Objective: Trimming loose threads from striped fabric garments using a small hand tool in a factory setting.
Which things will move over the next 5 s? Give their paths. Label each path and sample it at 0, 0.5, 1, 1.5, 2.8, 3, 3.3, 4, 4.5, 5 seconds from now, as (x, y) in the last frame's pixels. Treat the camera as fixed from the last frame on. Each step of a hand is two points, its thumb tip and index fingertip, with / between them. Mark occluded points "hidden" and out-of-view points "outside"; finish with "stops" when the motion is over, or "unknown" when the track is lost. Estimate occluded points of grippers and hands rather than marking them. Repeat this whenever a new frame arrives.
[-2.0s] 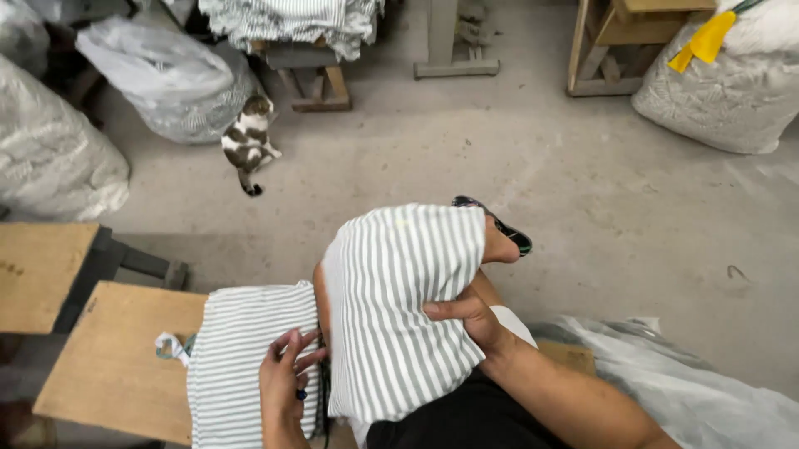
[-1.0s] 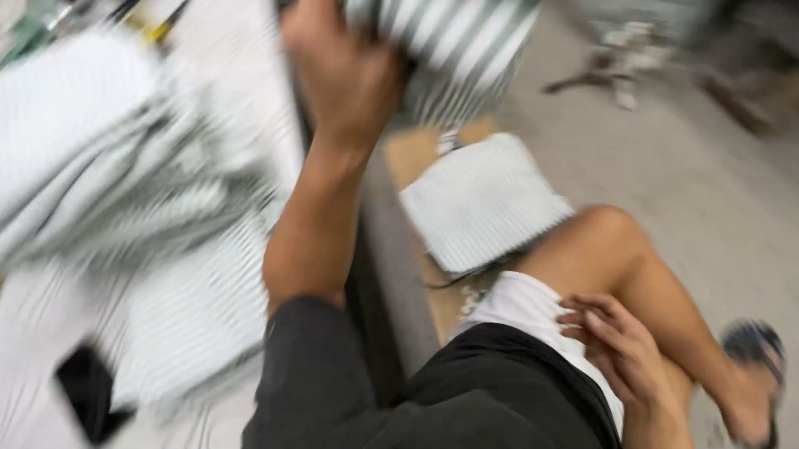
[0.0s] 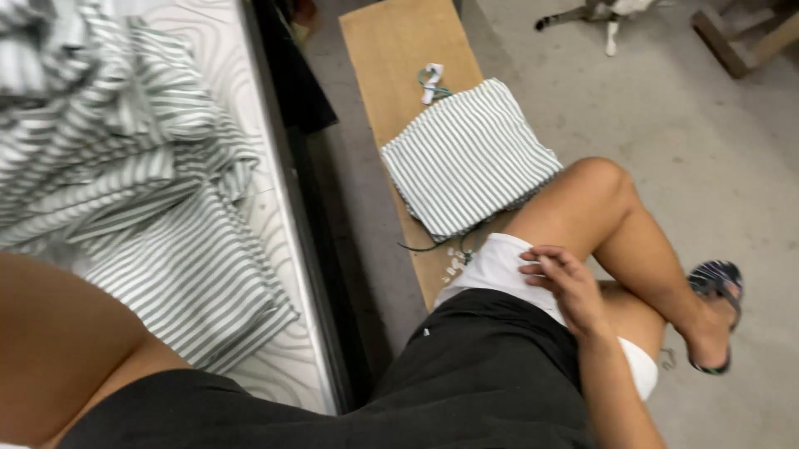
green and white striped garment: (469, 160) (466, 143) (474, 136) (576, 182) (574, 292) (564, 294) (556, 288) (562, 286) (549, 285) (593, 248)
blue-handled thread snips: hidden hidden hidden hidden hidden (558, 186) (536, 196) (566, 194) (538, 189) (650, 291)
left hand: (338, 126)/(328, 104) (478, 209)/(469, 197) (465, 127)/(457, 125) (518, 156)/(560, 145) (544, 265)/(540, 249) (574, 214)/(569, 189) (544, 196)/(544, 192) (571, 198)/(571, 189) (549, 190)/(551, 182) (661, 298)/(707, 274)
right hand: (542, 260)/(533, 250) (538, 262)/(530, 261) (535, 253)/(540, 242) (640, 191)/(683, 144) (637, 426)/(641, 407) (674, 345)/(693, 337) (655, 326)/(650, 325) (653, 295)/(662, 291) (650, 331)/(682, 327) (742, 370)/(768, 373)

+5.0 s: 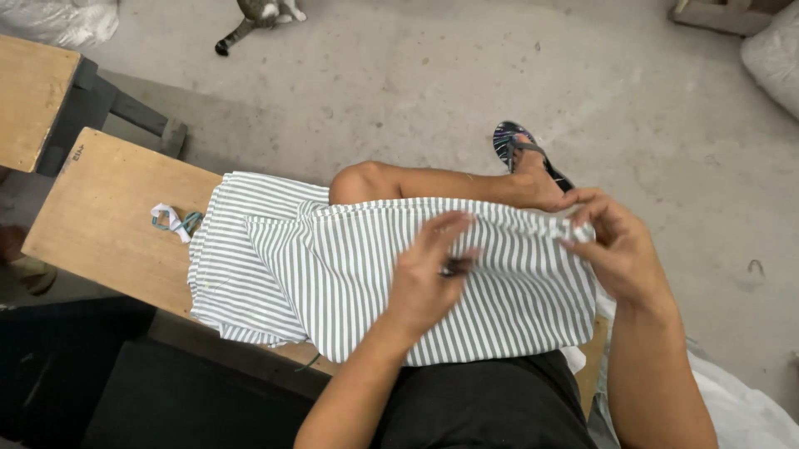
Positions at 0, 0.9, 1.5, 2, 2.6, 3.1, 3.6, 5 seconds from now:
green and white striped garment: (393, 268) (434, 298) (423, 318) (393, 304) (398, 310) (402, 293) (373, 280) (381, 284)
blue-handled thread snips: (454, 267) (439, 379) (342, 412) (316, 310) (387, 296) (404, 285) (422, 275) (449, 286)
left hand: (469, 257)/(469, 222) (476, 375)/(462, 372) (394, 418)/(385, 407) (354, 303)/(349, 296) (411, 291)/(405, 269) (364, 269)/(366, 242) (440, 262)/(433, 242) (457, 272)/(461, 272)
right hand: (563, 240)/(575, 231) (598, 358)/(603, 348) (548, 379)/(549, 367) (495, 276)/(488, 278) (503, 269)/(505, 264) (501, 250)/(484, 248) (515, 254)/(496, 258) (520, 258)/(496, 266)

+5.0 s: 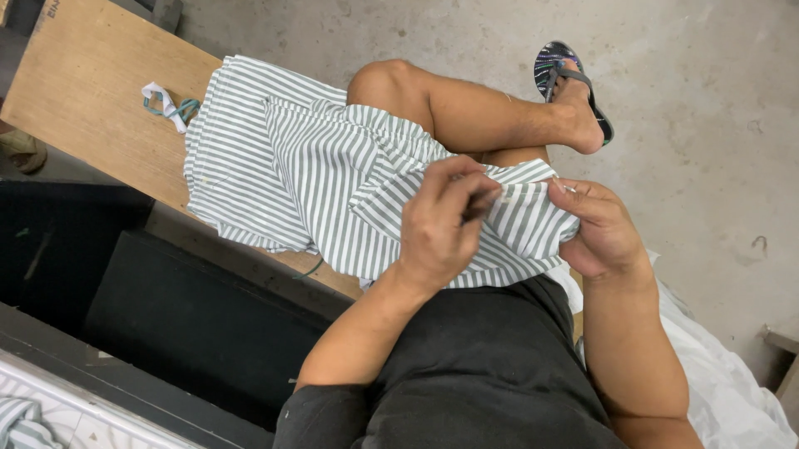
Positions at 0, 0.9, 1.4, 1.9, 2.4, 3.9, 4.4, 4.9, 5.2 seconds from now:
blue-handled thread snips: (474, 202) (468, 207) (438, 185) (448, 192) (489, 228) (491, 225) (496, 217) (486, 221) (485, 219)
left hand: (487, 188)/(492, 188) (472, 180)/(466, 186) (460, 163)/(453, 167) (479, 183)/(469, 163) (507, 229)/(492, 181) (516, 222)/(493, 174) (515, 220)/(493, 176) (507, 216)/(490, 182) (501, 213)/(487, 181)
right hand: (553, 185)/(524, 192) (552, 198)/(528, 200) (557, 178)/(532, 178) (557, 164)/(541, 183) (535, 180)/(544, 175) (538, 186)/(537, 186) (537, 186)/(533, 190) (531, 191)/(531, 191) (530, 192)/(528, 191)

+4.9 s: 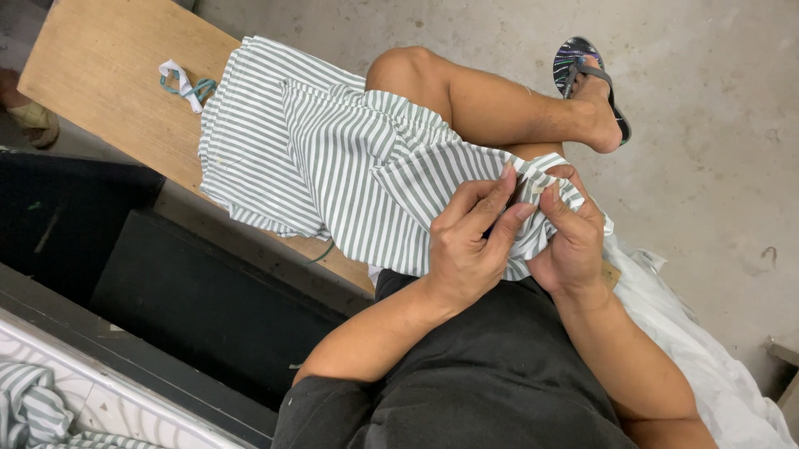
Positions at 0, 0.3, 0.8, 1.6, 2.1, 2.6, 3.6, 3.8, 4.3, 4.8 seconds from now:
blue-handled thread snips: (506, 210) (504, 208) (506, 236) (494, 231) (473, 214) (510, 247) (512, 226) (512, 223) (511, 220) (510, 211)
left hand: (526, 206)/(512, 169) (521, 203)/(509, 169) (524, 210)/(519, 191) (499, 199)/(511, 193) (499, 192)/(506, 188) (550, 257)/(534, 223) (532, 227)/(519, 198) (532, 224)/(518, 196) (534, 220)/(516, 192) (526, 209)/(514, 193)
right hand: (551, 182)/(551, 183) (549, 183)/(547, 182) (560, 186)/(551, 188) (557, 188)/(541, 183) (553, 186)/(535, 185) (559, 178)/(543, 184) (573, 173)/(533, 179) (572, 174)/(533, 179) (569, 167)/(529, 177) (558, 181)/(526, 186)

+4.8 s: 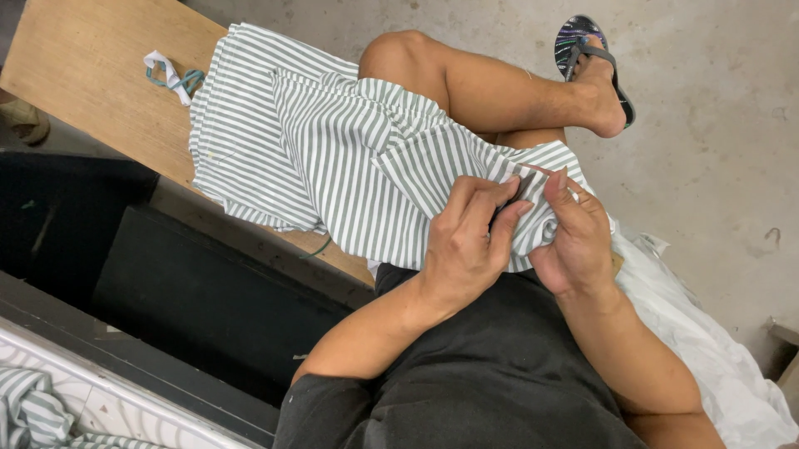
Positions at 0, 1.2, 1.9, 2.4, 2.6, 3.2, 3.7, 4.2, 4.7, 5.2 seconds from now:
green and white striped garment: (406, 171) (406, 168) (403, 169) (398, 168) (393, 164) (492, 180) (456, 182) (459, 174) stops
blue-handled thread snips: (509, 203) (507, 213) (490, 214) (462, 187) (455, 164) (459, 203) (507, 276) (504, 270) (502, 247) (481, 232)
left hand: (526, 201)/(513, 184) (525, 209)/(514, 180) (522, 199)/(506, 169) (455, 159)/(471, 151) (496, 153)/(492, 108) (501, 175)/(505, 171) (492, 239)/(552, 236) (489, 242)/(540, 229) (486, 231)/(541, 215) (475, 198)/(505, 193)
right hand: (559, 170)/(526, 175) (576, 163)/(537, 170) (570, 164)/(532, 180) (570, 164)/(531, 176) (568, 162)/(529, 170) (582, 240)/(536, 251) (537, 192)/(545, 203) (545, 179)/(566, 198) (559, 188)/(548, 193) (547, 180)/(547, 171)

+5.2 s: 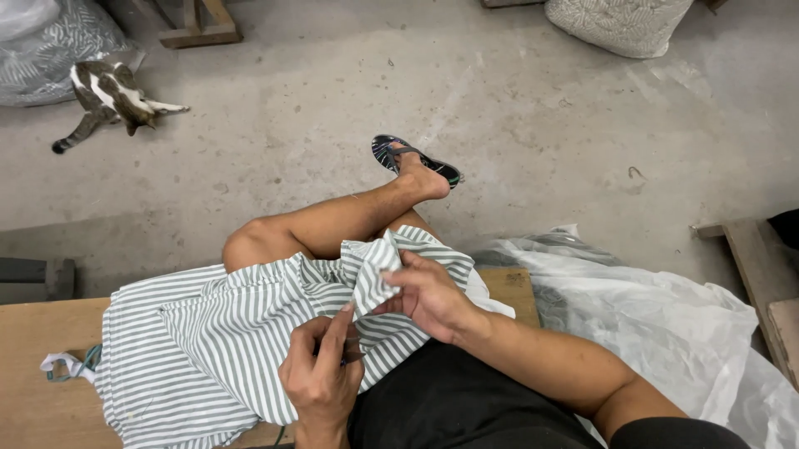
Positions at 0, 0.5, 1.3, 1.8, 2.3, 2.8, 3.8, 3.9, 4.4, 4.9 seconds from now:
green and white striped garment: (315, 309) (312, 310) (286, 317) (286, 310) (297, 318) stops
blue-handled thread snips: (351, 343) (342, 344) (336, 340) (295, 359) (369, 334) (364, 335) (378, 330) stops
left hand: (334, 320)/(346, 306) (324, 318)/(340, 306) (319, 311)/(330, 304) (304, 326)/(271, 312) (385, 330)/(354, 313) (382, 324)/(350, 309) (389, 329)/(364, 311) (389, 328)/(364, 310) stops
right hand: (382, 272)/(381, 265) (408, 247)/(388, 259) (423, 238)/(388, 266) (415, 271)/(403, 261) (406, 287)/(397, 261) (410, 293)/(401, 271) (420, 294)/(410, 285) (421, 296)/(410, 285) (418, 292)/(407, 287) (423, 280)/(418, 306)

